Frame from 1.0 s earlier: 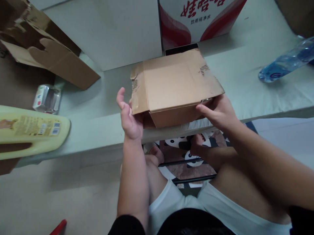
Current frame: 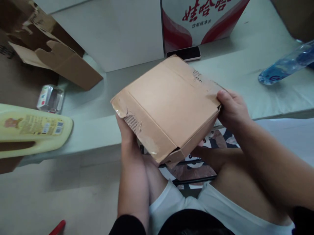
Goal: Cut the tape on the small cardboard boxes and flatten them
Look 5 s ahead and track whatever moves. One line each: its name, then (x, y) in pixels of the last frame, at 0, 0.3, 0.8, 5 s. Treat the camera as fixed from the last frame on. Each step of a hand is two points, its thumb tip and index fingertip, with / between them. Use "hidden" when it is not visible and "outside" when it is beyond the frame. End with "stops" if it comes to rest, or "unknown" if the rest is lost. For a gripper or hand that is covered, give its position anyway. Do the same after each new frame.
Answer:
small brown cardboard box: (167, 108) (157, 104) (173, 117) (257, 15)
small brown cardboard box: (64, 63) (64, 63) (64, 63) (141, 117)
left hand: (120, 102)/(131, 107) (122, 100)/(137, 100) (153, 111)/(152, 111) (77, 109)/(99, 101)
right hand: (216, 91)/(206, 95) (210, 92)/(206, 94) (203, 99)/(202, 97) unknown

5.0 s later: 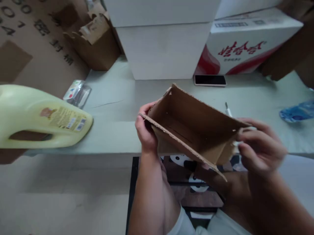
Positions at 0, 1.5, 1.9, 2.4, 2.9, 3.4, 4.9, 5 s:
small brown cardboard box: (191, 131) (216, 108) (208, 125) (200, 128) (202, 128) (203, 128) (205, 128) (207, 128)
white utility knife: (229, 112) (229, 112) (229, 112) (229, 112) (222, 119) (237, 117) (259, 164) (263, 165)
left hand: (137, 111)/(153, 107) (192, 124)/(189, 138) (179, 117)/(171, 103) (184, 121)/(182, 111) (186, 120)/(182, 112) (187, 121)/(182, 112) (192, 120)/(184, 112) (193, 122)/(185, 113)

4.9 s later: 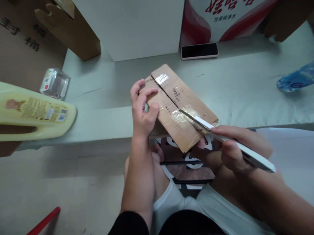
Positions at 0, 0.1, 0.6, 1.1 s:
white utility knife: (226, 140) (228, 140) (242, 141) (238, 137)
right hand: (222, 147)/(208, 135) (219, 139)/(210, 132) (216, 127)/(205, 126) (217, 131)/(205, 130)

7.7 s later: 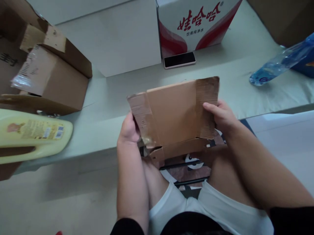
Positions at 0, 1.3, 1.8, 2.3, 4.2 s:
small brown cardboard box: (174, 119) hidden hidden outside outside
left hand: (137, 105)/(149, 109) (121, 100)/(124, 102) (119, 100)/(122, 103) (120, 95)/(123, 99) (68, 120)/(87, 106)

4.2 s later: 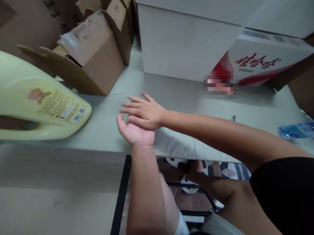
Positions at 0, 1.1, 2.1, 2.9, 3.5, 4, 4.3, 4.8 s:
narrow brown cardboard box: (88, 62) (93, 67) (237, 145) (246, 154) (230, 149) (227, 138) (218, 136) (217, 135)
left hand: (119, 107)/(141, 98) (109, 123)/(114, 125) (213, 140)/(201, 97) (224, 124)/(209, 128) (218, 125)/(213, 119) (233, 142)/(208, 114) (213, 148)/(208, 118) (210, 140)/(196, 131)
right hand: (129, 117)/(120, 111) (106, 80)/(102, 82) (289, 152)/(275, 133) outside/(282, 143) (266, 142)/(270, 137) (280, 157)/(281, 133) (277, 140)/(273, 128) (292, 149)/(270, 149)

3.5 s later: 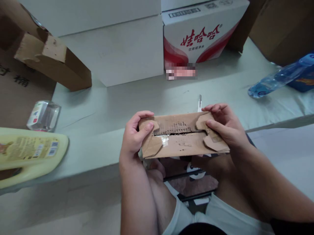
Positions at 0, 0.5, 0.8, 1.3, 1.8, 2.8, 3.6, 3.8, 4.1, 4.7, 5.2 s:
narrow brown cardboard box: (184, 136) (208, 133) (206, 135) (212, 135) (236, 136) (216, 135) (181, 109) (212, 107) (217, 121) (224, 133) (212, 125)
white utility knife: (200, 104) (200, 104) (200, 104) (200, 104) (200, 104) (200, 104) (200, 104) (200, 104) (200, 104) (199, 106) (232, 102)
left hand: (154, 122)/(153, 117) (155, 136)/(139, 116) (144, 147)/(128, 124) (150, 138)/(141, 133) (167, 145)/(152, 123) (162, 128)/(153, 109) (148, 130)/(142, 120) (168, 129)/(171, 128) (173, 130)/(163, 115) (200, 149)/(201, 131) (209, 145)/(204, 130)
right hand: (206, 120)/(212, 113) (215, 131)/(217, 106) (221, 113)/(221, 101) (229, 118)/(216, 124) (254, 120)/(256, 89) (240, 122)/(222, 113) (209, 119)/(196, 112) (226, 124)/(209, 100) (216, 128)/(205, 120) (203, 123)/(200, 119) (226, 122)/(233, 103)

